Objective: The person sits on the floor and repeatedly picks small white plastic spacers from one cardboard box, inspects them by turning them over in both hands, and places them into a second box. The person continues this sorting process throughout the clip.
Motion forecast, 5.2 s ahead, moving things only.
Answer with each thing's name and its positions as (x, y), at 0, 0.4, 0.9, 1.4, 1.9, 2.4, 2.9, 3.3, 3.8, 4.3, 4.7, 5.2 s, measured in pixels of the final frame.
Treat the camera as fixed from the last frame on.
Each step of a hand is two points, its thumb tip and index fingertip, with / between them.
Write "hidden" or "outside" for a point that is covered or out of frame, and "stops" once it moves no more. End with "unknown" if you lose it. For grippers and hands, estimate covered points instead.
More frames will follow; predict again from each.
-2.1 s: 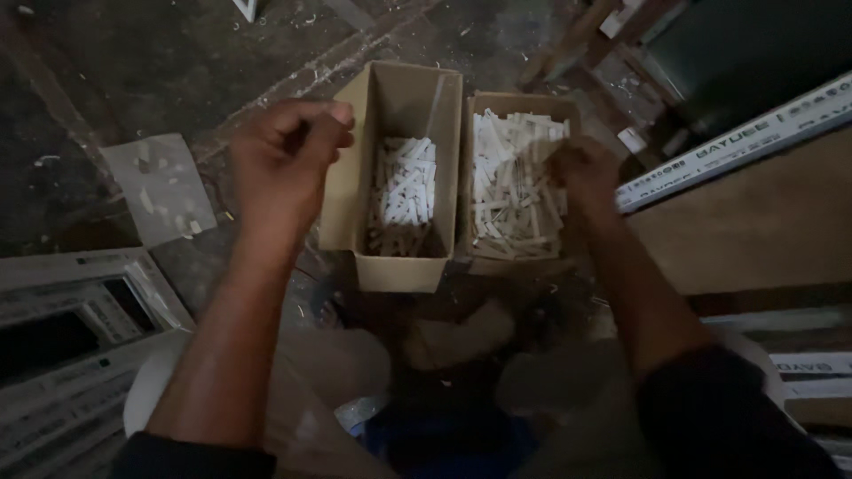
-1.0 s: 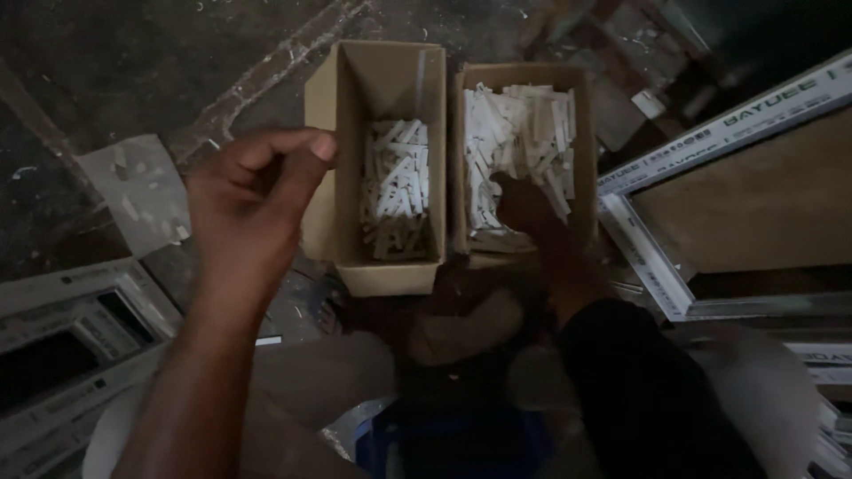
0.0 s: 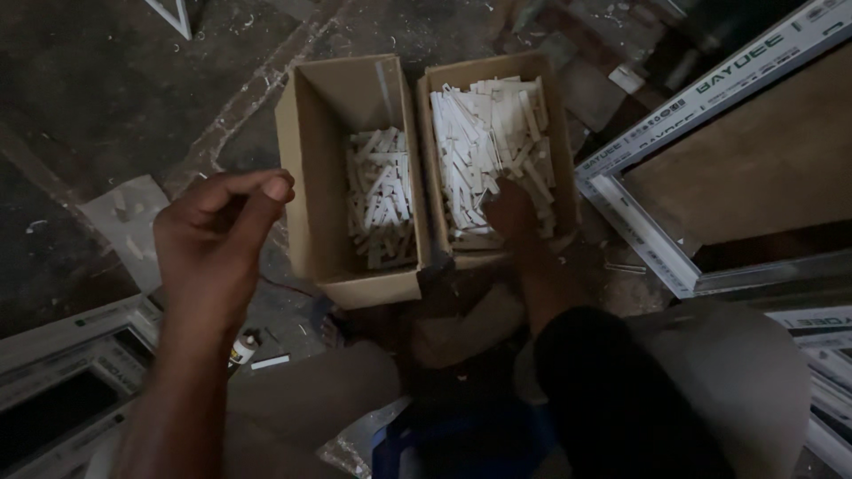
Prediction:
white slotted plastic spacer: hidden hidden hidden hidden hidden (409, 235) (454, 225) (429, 235) (382, 227) (400, 233) stops
cream plastic spacer insert: hidden hidden hidden hidden hidden (453, 243) (402, 211) (413, 241) (449, 182) (425, 223) stops
left hand: (277, 185)/(280, 175) (285, 189)/(288, 179) (296, 189)/(300, 177) (309, 192)/(312, 180) (364, 220)/(362, 198) (403, 239)/(414, 227) (409, 245)/(388, 202) (395, 235)/(394, 212) (337, 199)/(348, 170) (402, 234)/(382, 187) (408, 241)/(393, 195) (404, 238)/(389, 193)
right hand: (478, 195)/(492, 173) (475, 188)/(494, 166) (472, 183)/(490, 167) (457, 189)/(476, 178) (466, 140)/(468, 154) (433, 277)/(426, 258) (433, 244)/(428, 235) (432, 264)/(431, 247) (456, 218)/(454, 203) (444, 254)/(434, 233) (440, 255)/(434, 247) (436, 252)/(425, 234)

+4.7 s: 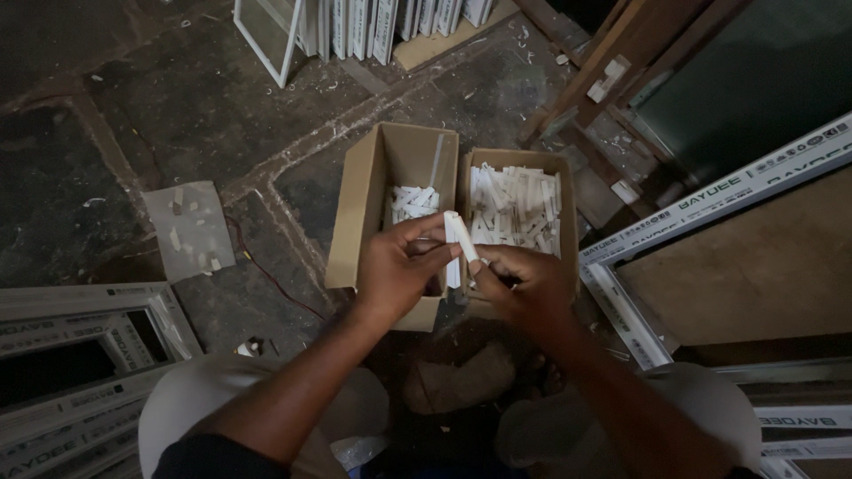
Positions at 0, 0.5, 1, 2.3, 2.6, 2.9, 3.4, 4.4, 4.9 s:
white slotted plastic spacer: (453, 250) (450, 247) (448, 249) (447, 240) (444, 234) (446, 236) (450, 230) (468, 233) (479, 238)
cream plastic spacer insert: (466, 243) (465, 242) (466, 243) (449, 242) (447, 237) (449, 239) (452, 233) (473, 233) (482, 238)
left hand: (455, 252)/(451, 217) (455, 247)/(449, 214) (454, 251)/(447, 215) (441, 234)/(438, 212) (433, 228)/(430, 201) (425, 220)/(433, 208) (432, 224)/(433, 202) (432, 234)/(435, 221) (442, 243)/(441, 225)
right hand: (476, 268)/(471, 263) (474, 265)/(466, 251) (475, 267)/(469, 255) (470, 267)/(461, 253) (468, 269)/(459, 255) (473, 264)/(463, 254) (478, 260)/(468, 260) (507, 240)/(513, 225) (513, 241)/(517, 232)

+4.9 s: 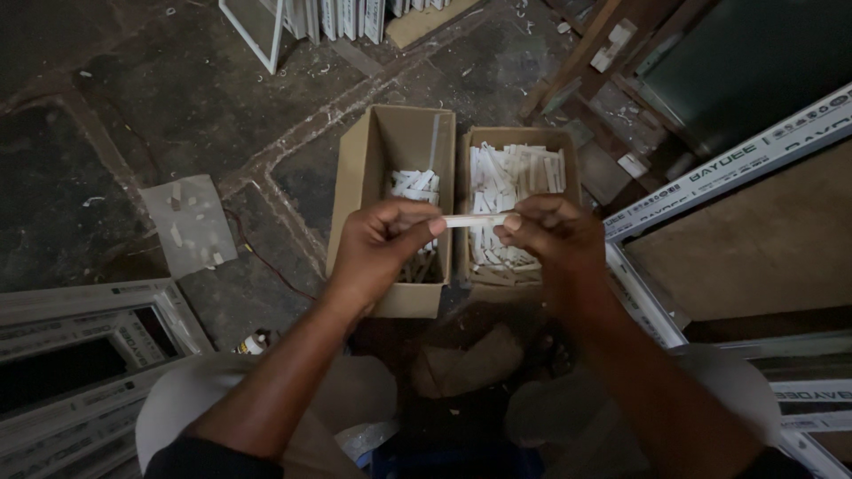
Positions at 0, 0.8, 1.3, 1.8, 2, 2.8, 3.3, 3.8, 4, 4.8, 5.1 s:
white slotted plastic spacer: (477, 221) (395, 205) hidden hidden hidden hidden hidden hidden hidden hidden hidden
cream plastic spacer insert: (481, 221) (396, 205) hidden hidden hidden hidden hidden hidden hidden hidden hidden
white slotted plastic spacer: hidden hidden hidden hidden hidden (570, 183) hidden hidden hidden (494, 245) (460, 214)
cream plastic spacer insert: hidden hidden hidden hidden hidden hidden hidden hidden hidden (512, 170) (531, 152)
left hand: (439, 228)/(437, 209) (394, 207)/(383, 207) (380, 190)/(378, 179) (365, 189)/(366, 179) (371, 185)/(371, 175) (380, 188)/(383, 176) (408, 199)/(408, 178) (412, 201)/(411, 178) (411, 199)/(408, 176) (492, 277)/(474, 264) (460, 236)/(457, 214)
right hand: (512, 223)/(517, 213) (558, 192)/(547, 187) (589, 182)/(588, 184) (512, 229)/(514, 217) (513, 231)/(503, 220) (584, 157)/(581, 156) (559, 182)/(562, 177) (553, 178)/(561, 174) (571, 168)/(578, 162) (515, 215)/(501, 206) (555, 198)/(541, 190)

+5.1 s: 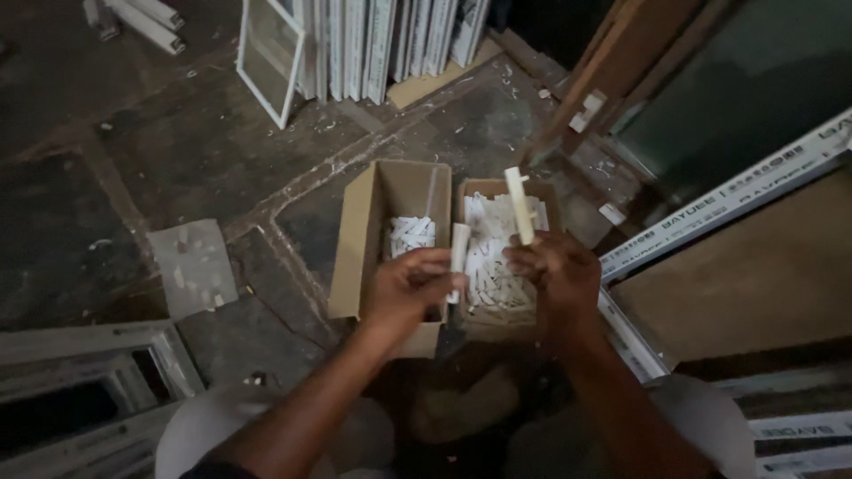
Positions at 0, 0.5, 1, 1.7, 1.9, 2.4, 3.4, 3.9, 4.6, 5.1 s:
white slotted plastic spacer: (458, 261) (433, 252) (423, 254) (439, 260) (442, 263) (443, 266) (470, 270) (469, 265) (481, 264) (475, 261)
cream plastic spacer insert: (519, 206) (465, 251) (448, 266) (463, 264) (464, 266) (466, 273) (474, 270) (472, 264) (485, 263) (479, 260)
left hand: (458, 280)/(455, 261) (438, 263)/(433, 248) (435, 264)/(428, 252) (443, 276)/(434, 254) (447, 279)/(439, 255) (448, 282)/(440, 258) (468, 310)/(468, 259) (457, 300)/(459, 268) (455, 296)/(459, 276) (446, 289)/(448, 267)
right hand: (542, 246)/(530, 239) (500, 276)/(487, 259) (473, 283)/(468, 277) (478, 286)/(471, 263) (471, 286)/(463, 267) (469, 286)/(463, 275) (477, 285)/(471, 279) (490, 264)/(479, 254) (513, 255)/(502, 252) (515, 259)/(499, 253)

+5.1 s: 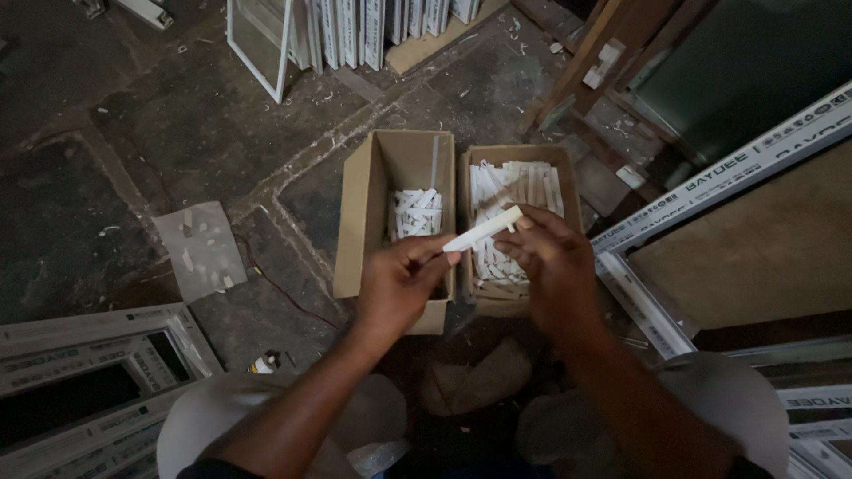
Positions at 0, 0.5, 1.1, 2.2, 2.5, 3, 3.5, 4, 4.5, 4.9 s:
white slotted plastic spacer: hidden hidden hidden hidden hidden hidden hidden (551, 207) (496, 245) (500, 245)
cream plastic spacer insert: hidden hidden hidden hidden hidden hidden hidden (569, 173) (538, 230) (530, 229)
left hand: (453, 261)/(454, 238) (438, 243)/(439, 224) (434, 242)/(434, 227) (416, 219)/(407, 216) (401, 222)/(397, 213) (411, 229)/(410, 217) (421, 230)/(419, 215) (433, 242)/(432, 230) (475, 270)/(476, 249) (485, 271)/(487, 265)
right hand: (525, 226)/(508, 220) (521, 223)/(514, 220) (513, 237)/(517, 228) (645, 177)/(647, 176) (589, 181)/(585, 181) (536, 209)/(549, 179) (540, 211)/(545, 193) (562, 188)/(570, 177) (527, 233)/(531, 226) (519, 240)/(500, 240)

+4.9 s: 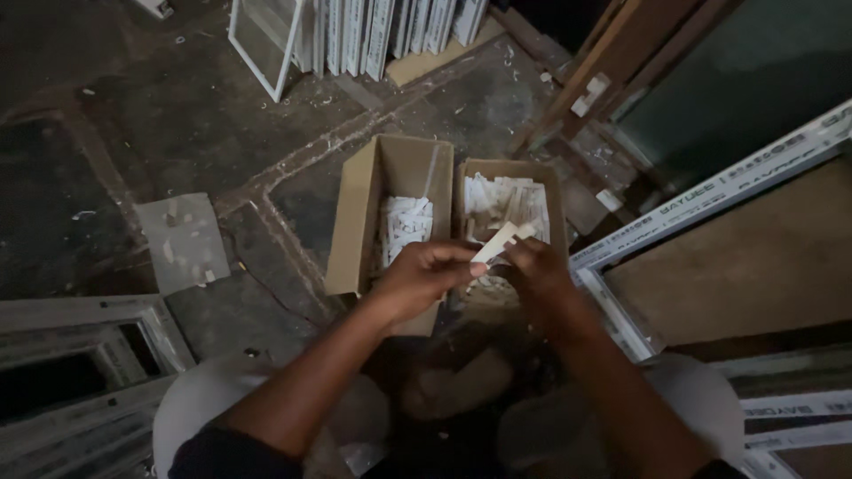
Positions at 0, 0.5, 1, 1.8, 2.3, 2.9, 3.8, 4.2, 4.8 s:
white slotted plastic spacer: (493, 246) (478, 228) (468, 221) (476, 224) (485, 233) (496, 232) (488, 230) (483, 228) (481, 236)
cream plastic spacer insert: (520, 234) (482, 237) (497, 242) (488, 248) (487, 251) (500, 233) (492, 231) (487, 229) (485, 234)
left hand: (479, 269)/(480, 265) (472, 259)/(473, 246) (454, 242)/(454, 231) (461, 246)/(466, 228) (470, 260)/(473, 237) (484, 278)/(482, 234) (458, 253)/(466, 234) (452, 247)/(455, 227) (447, 246)/(448, 227)
right hand: (510, 243)/(492, 243) (484, 253)/(489, 250) (501, 240)/(497, 240) (492, 243)/(487, 246) (496, 242)/(492, 244) (502, 236)/(498, 232) (527, 224)/(514, 220) (531, 224)/(517, 215) (519, 241)/(515, 231)

